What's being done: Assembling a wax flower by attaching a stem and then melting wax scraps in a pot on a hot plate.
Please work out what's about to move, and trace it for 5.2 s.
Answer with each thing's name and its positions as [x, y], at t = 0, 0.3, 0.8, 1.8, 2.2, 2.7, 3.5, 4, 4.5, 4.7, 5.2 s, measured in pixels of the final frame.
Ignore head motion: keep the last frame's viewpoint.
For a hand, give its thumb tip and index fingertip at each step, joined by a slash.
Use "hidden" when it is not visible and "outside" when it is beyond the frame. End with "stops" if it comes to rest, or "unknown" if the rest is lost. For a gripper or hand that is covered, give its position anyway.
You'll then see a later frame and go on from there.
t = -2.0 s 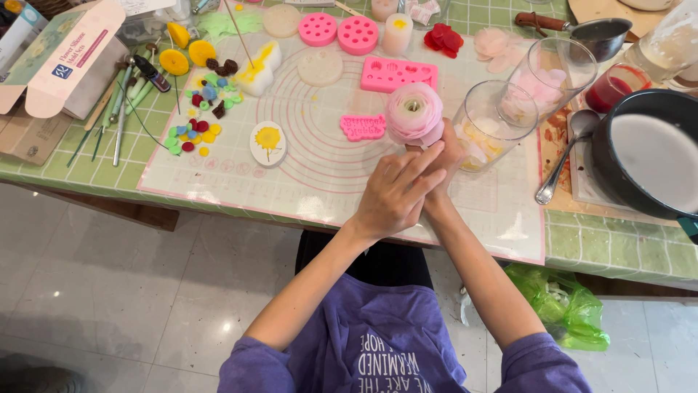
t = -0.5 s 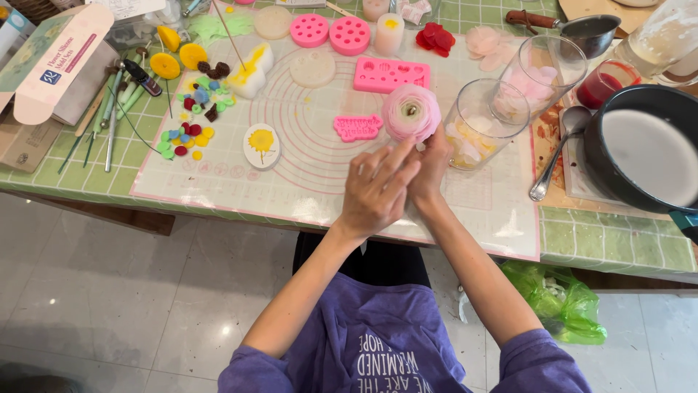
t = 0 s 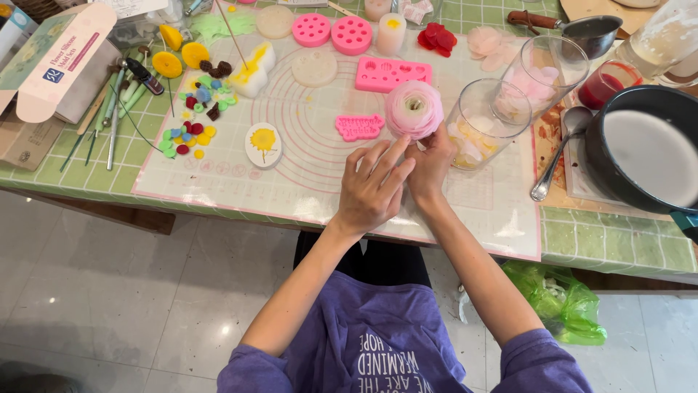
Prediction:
pink wax flower: [413, 109] [414, 109] [409, 109] [412, 110] [413, 114] [415, 116] [409, 121] [415, 123] [414, 128] [409, 130] [393, 116]
left hand: [398, 174]/[409, 157] [399, 174]/[409, 158] [404, 174]/[414, 156] [409, 173]/[415, 161] [409, 174]/[418, 161] [412, 182]/[426, 169] [425, 188]/[436, 170] [437, 188]/[445, 174] [389, 182]/[399, 165] [374, 147]/[372, 125] [355, 113]/[355, 95]
right hand: [410, 135]/[416, 113] [409, 138]/[415, 115] [403, 133]/[412, 118] [408, 129]/[418, 120] [410, 130]/[421, 118] [414, 129]/[423, 119] [419, 129]/[423, 124] [417, 132]/[420, 132] [404, 137]/[408, 122] [396, 137]/[401, 124] [393, 125]/[391, 113]

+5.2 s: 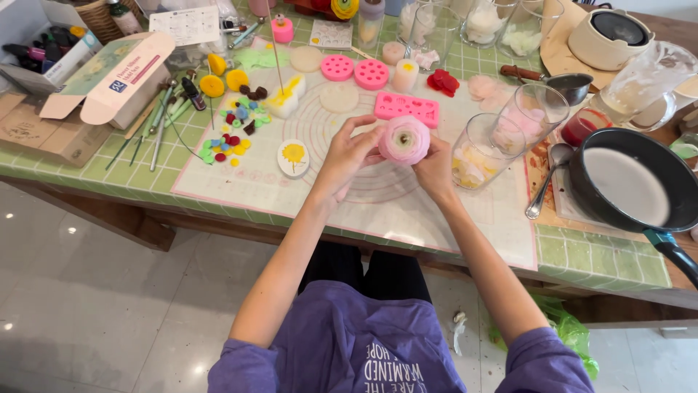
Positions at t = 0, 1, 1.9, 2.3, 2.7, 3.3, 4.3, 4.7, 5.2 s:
pink wax flower: [405, 140] [416, 131] [422, 161] [433, 172] [434, 165] [389, 127] [390, 125] [388, 127] [383, 149]
left hand: [378, 130]/[376, 119] [385, 169]/[354, 118] [427, 206]/[401, 106] [433, 216]/[417, 118] [430, 202]/[422, 117] [375, 141]/[361, 86] [378, 145]/[362, 86] [373, 147]/[361, 85] [372, 148]/[408, 64]
right hand: [402, 149]/[401, 139] [401, 153]/[405, 135] [434, 183]/[422, 179] [432, 204]/[429, 190] [426, 197]/[420, 177] [380, 153]/[379, 142] [382, 143]/[383, 133] [383, 144]/[382, 133] [377, 160]/[377, 147]

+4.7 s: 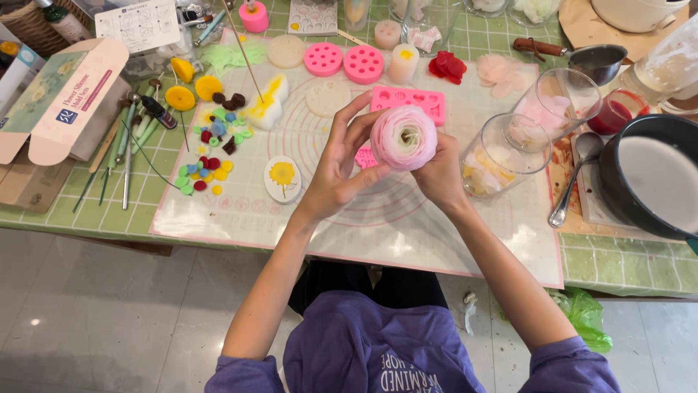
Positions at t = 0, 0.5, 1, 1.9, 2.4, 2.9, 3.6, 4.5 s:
pink wax flower: [405, 138] [397, 151] [411, 101] outside outside outside outside outside
left hand: [391, 175]/[370, 94] [389, 176]/[430, 65] [396, 66]/outside outside outside outside outside outside
right hand: [398, 150]/[396, 137] [391, 166]/[390, 150] [403, 120]/[405, 107] outside outside outside outside outside

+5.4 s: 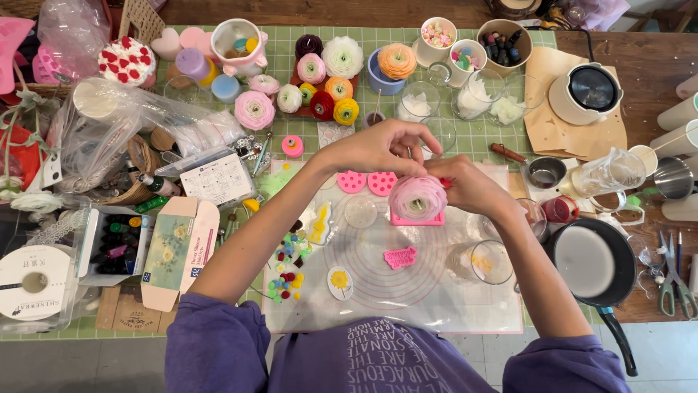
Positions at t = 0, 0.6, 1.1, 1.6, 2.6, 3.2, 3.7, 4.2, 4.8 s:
pink wax flower: [418, 198] [418, 173] [420, 185] [395, 146] [400, 158] [386, 43] [370, 60] [370, 64] [368, 69]
left hand: [424, 174]/[438, 156] [407, 167]/[421, 132] [406, 217]/[450, 149] [396, 164]/[396, 109] [398, 166]/[399, 129] [379, 40]/[375, 29] [371, 59]/[356, 54] [370, 61]/[354, 63] [364, 68]/[354, 79]
right hand: [423, 198]/[423, 183] [418, 185]/[414, 176] [414, 189]/[408, 171] [407, 177]/[411, 154] [410, 175]/[405, 161] [442, 74]/[446, 49] [540, 117]/[540, 107] [547, 112]/[547, 102] [539, 113]/[540, 104]

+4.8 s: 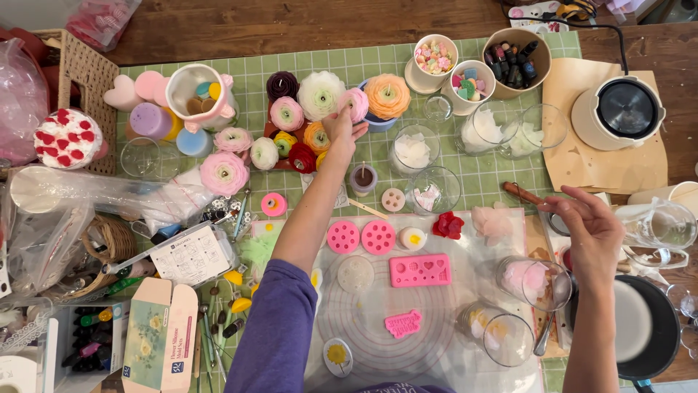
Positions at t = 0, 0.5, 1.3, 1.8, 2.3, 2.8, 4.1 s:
glass of yellow and white wax petals: [497, 332] [497, 332] [497, 332] [497, 332] [497, 332] [497, 332] [515, 252]
left hand: [348, 103]/[339, 113] [341, 106]/[344, 112] [339, 206]/[344, 204] [404, 332]/[440, 341] outside outside [542, 280]/[534, 209]
right hand: [562, 205]/[564, 189] [514, 214]/[506, 200] [435, 285]/[432, 280] [443, 364]/[452, 329] outside outside [593, 349]/[577, 333]

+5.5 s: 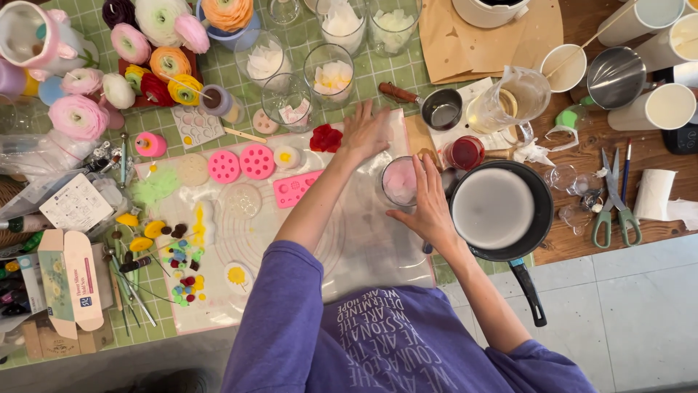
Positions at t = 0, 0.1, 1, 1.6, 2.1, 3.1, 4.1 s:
pile of pale pink wax petals: [378, 133] [379, 133] [372, 135] [353, 137] [371, 133] [380, 146] [371, 140]
left hand: [385, 150]/[387, 106] [384, 151]/[388, 113] [369, 146]/[368, 119] [348, 141]/[349, 122] [377, 130]/[373, 116] [386, 162]/[389, 127] [373, 139]/[364, 121]

